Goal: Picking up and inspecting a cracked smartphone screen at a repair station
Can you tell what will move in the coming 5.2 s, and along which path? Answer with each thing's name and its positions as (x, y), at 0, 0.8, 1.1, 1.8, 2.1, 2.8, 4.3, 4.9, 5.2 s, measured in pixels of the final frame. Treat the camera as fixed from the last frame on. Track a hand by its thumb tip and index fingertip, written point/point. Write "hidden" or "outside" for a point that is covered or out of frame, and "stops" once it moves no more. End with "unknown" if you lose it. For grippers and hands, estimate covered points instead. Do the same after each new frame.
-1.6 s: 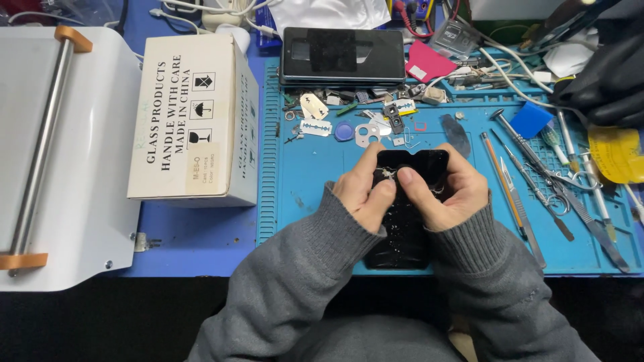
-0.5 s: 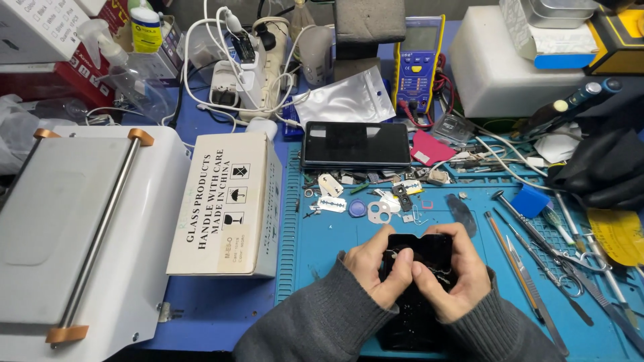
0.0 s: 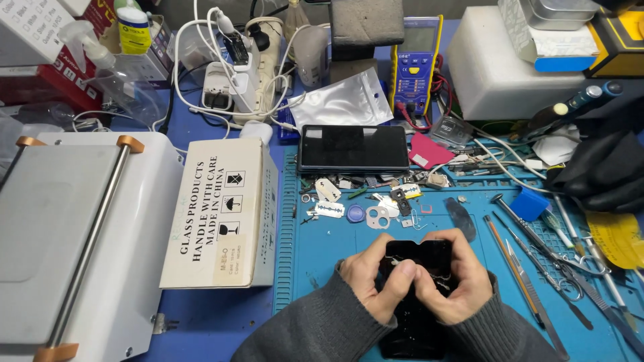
left hand: (409, 262)/(400, 269) (413, 264)/(403, 271) (410, 272)/(399, 262) (411, 275)/(400, 268) (414, 288)/(408, 270) (392, 265)/(400, 269) (396, 260)/(397, 267) (400, 264)/(389, 273) (392, 264)/(392, 272)
right hand: (415, 268)/(423, 246) (416, 271)/(424, 248) (425, 266)/(425, 248) (428, 267)/(424, 249) (416, 264)/(422, 249) (426, 263)/(426, 243) (408, 259)/(414, 242) (416, 268)/(414, 244) (409, 261)/(413, 247)

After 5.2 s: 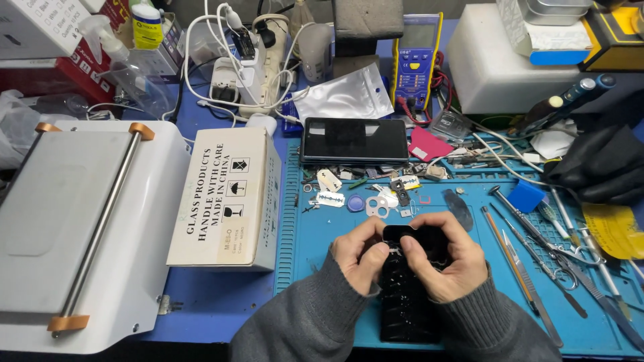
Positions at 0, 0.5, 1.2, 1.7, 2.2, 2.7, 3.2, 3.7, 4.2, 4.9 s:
left hand: (389, 243)/(389, 251) (395, 249)/(385, 252) (393, 251)/(386, 253) (396, 248)/(385, 254) (398, 244)/(387, 253) (391, 240)/(386, 252) (398, 257)/(388, 253) (391, 236)/(388, 250) (386, 244)/(384, 251) (381, 236)/(383, 247)

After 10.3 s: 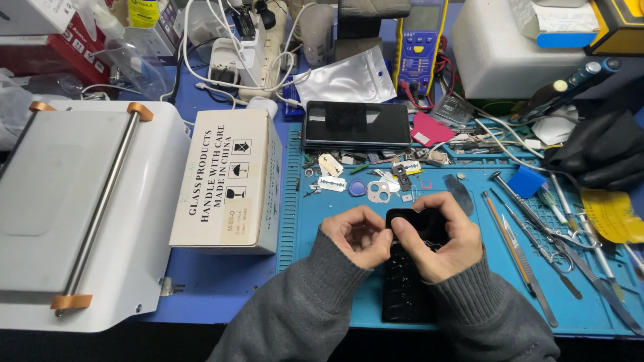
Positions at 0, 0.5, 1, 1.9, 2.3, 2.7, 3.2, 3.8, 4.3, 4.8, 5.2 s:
left hand: (392, 232)/(388, 234) (395, 223)/(387, 237) (398, 237)/(390, 236) (397, 230)/(385, 241) (399, 231)/(385, 238) (384, 220)/(384, 235) (397, 236)/(390, 231) (398, 243)/(393, 236) (400, 233)/(393, 236) (394, 230)/(392, 234) (397, 240)/(392, 238)
right hand: (398, 224)/(411, 213) (398, 238)/(412, 212) (398, 229)/(413, 213) (404, 237)/(414, 212) (405, 229)/(407, 212) (401, 231)/(410, 208) (408, 225)/(411, 205) (413, 230)/(418, 207) (411, 239)/(423, 208) (413, 235)/(424, 205) (417, 228)/(417, 204)

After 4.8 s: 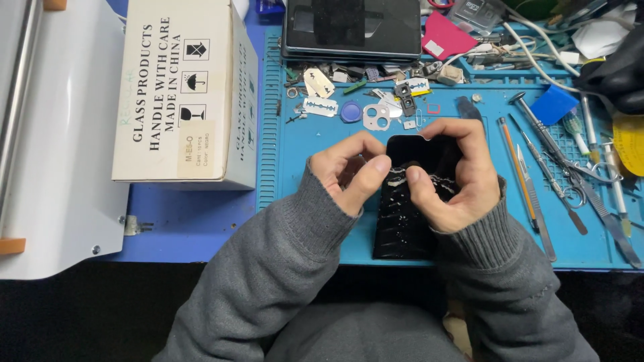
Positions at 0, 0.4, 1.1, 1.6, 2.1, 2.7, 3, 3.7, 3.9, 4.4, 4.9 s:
left hand: (392, 160)/(389, 166) (395, 172)/(389, 170) (397, 169)/(389, 168) (395, 165)/(391, 164) (391, 156)/(389, 165) (390, 161)/(388, 171) (389, 170)/(386, 170) (386, 171)/(386, 172) (385, 172)/(389, 170) (386, 174)/(383, 178) (386, 163)/(380, 166)
right hand: (414, 166)/(432, 129) (421, 157)/(423, 129) (415, 160)/(423, 131) (412, 168)/(428, 133) (406, 168)/(427, 132) (404, 166)/(426, 133) (410, 164)/(426, 137) (407, 162)/(420, 138) (399, 166)/(419, 134) (412, 161)/(418, 136) (406, 162)/(418, 129)

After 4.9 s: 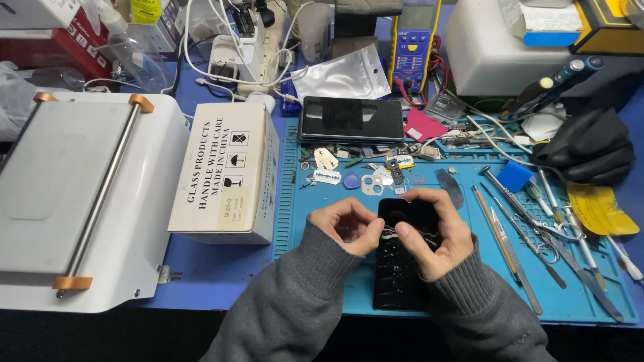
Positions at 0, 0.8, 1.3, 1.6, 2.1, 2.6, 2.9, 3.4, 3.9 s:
left hand: (382, 221)/(377, 223) (385, 231)/(380, 230) (386, 225)/(379, 228) (387, 233)/(381, 230) (387, 227)/(380, 229) (387, 220)/(380, 228) (387, 229)/(378, 232) (390, 221)/(380, 229) (389, 235)/(382, 230)
right hand: (396, 220)/(404, 195) (398, 220)/(407, 201) (395, 231)/(408, 199) (396, 222)/(407, 202) (399, 230)/(409, 200) (391, 231)/(407, 200) (402, 221)/(408, 199) (389, 231)/(404, 200) (392, 226)/(402, 199)

